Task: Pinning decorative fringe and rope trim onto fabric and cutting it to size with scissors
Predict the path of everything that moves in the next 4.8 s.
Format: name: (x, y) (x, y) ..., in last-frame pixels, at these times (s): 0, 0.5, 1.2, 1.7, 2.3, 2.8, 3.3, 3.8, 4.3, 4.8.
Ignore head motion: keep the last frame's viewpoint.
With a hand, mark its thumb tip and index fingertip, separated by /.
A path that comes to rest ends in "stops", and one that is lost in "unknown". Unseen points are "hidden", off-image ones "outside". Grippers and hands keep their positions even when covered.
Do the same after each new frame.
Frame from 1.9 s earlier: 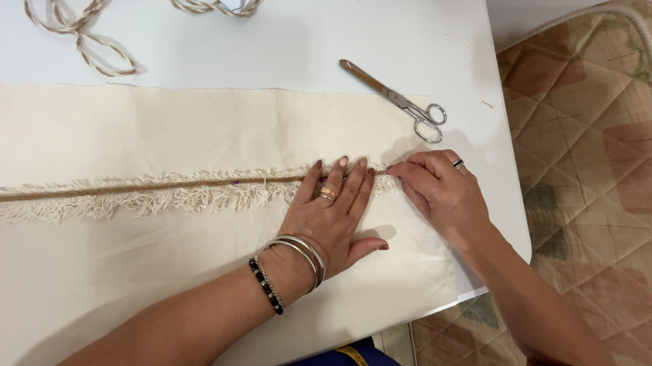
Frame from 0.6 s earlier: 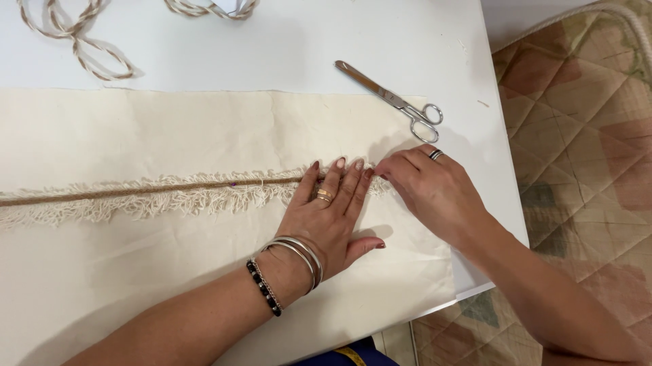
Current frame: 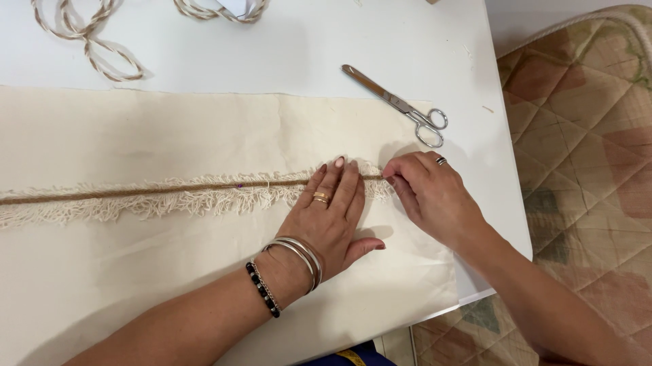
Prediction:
brown rope trim: (175, 188) (178, 189) (172, 190) (174, 190) (173, 187) (106, 217) (112, 204) (126, 196) (114, 192) (115, 193)
cream fringe trim: (185, 202) (188, 203) (185, 203) (186, 203) (183, 200) (132, 207) stops
pink-headed sewing pin: (384, 178) (378, 177) (376, 178) hidden hidden (326, 200) (319, 197) (313, 190) (336, 181) (326, 181)
left hand: (384, 242)/(362, 176) (385, 242)/(360, 177) (382, 241)/(359, 181) (389, 244)/(375, 174) (391, 249)/(371, 175) (296, 243)/(264, 174) (323, 253)/(302, 181) (327, 255)/(300, 180) (326, 257)/(294, 177) (326, 255)/(293, 179)
right hand: (397, 178)/(389, 176) (389, 178)/(385, 178) (389, 178)/(384, 179) (407, 185)/(403, 168) (384, 215)/(381, 173) (388, 224)/(392, 180) (329, 200)/(330, 189) (324, 196)/(328, 187) (345, 189)/(345, 176) (340, 184)/(334, 178)

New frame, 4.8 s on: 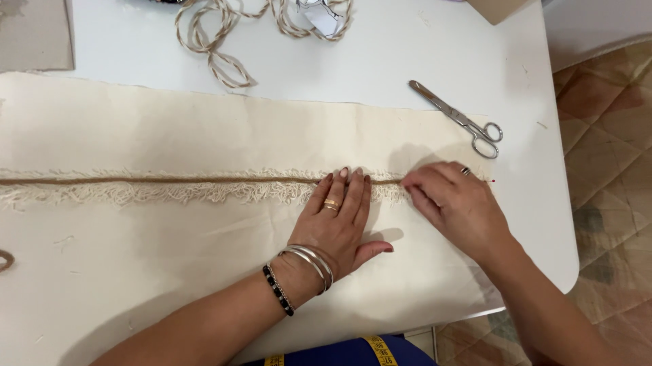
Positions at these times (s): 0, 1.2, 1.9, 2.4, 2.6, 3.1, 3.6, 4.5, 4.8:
brown rope trim: (234, 180) (221, 180) (220, 179) (222, 179) (221, 179) (227, 179) (228, 179) (241, 180) (241, 180)
pink-headed sewing pin: (402, 183) (387, 185) (376, 184) (375, 187) (374, 188) (381, 189) (375, 189) (386, 199) (387, 196)
left hand: (392, 248)/(368, 179) (390, 251)/(366, 183) (389, 251)/(368, 184) (389, 250)/(367, 184) (389, 249)/(367, 183) (386, 246)/(359, 184) (384, 243)/(358, 188) (388, 253)/(365, 182) (386, 250)/(369, 182)
right hand: (411, 186)/(406, 181) (400, 184)/(395, 180) (394, 186)/(390, 182) (388, 185)/(386, 182) (386, 185)/(384, 182) (389, 186)/(386, 181) (384, 184)/(381, 181) (387, 191)/(386, 182) (389, 188)/(389, 183)

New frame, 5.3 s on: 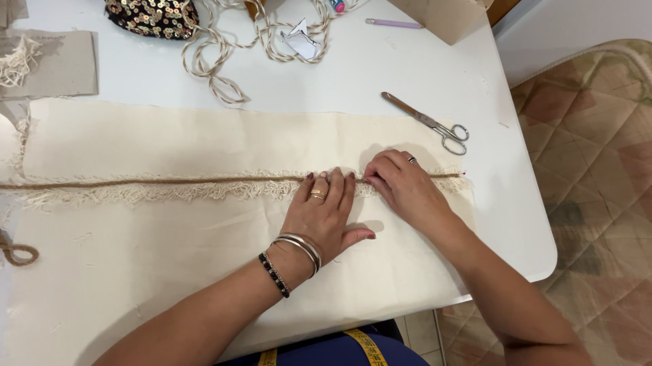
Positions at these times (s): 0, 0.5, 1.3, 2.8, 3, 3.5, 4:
cream fabric panel: (244, 222) (244, 222) (244, 222) (299, 231) stops
brown rope trim: (234, 179) (236, 179) (235, 180) (290, 186) stops
metal scissors: (431, 123) (431, 123) (431, 123) (431, 123) (431, 123) (425, 114) (434, 108)
pink-headed sewing pin: (364, 179) (364, 180) (379, 181) stops
left hand: (372, 234)/(351, 177) (371, 233)/(354, 177) (372, 235)/(353, 177) outside/(231, 323) (234, 341)/(223, 307) (285, 194)/(287, 164) (267, 178)/(280, 168)
right hand: (371, 180)/(373, 175) (369, 185)/(370, 177) (378, 179)/(377, 174) (480, 217)/(499, 211) (490, 192)/(499, 177) (442, 123)/(434, 120) (434, 120)/(432, 105)

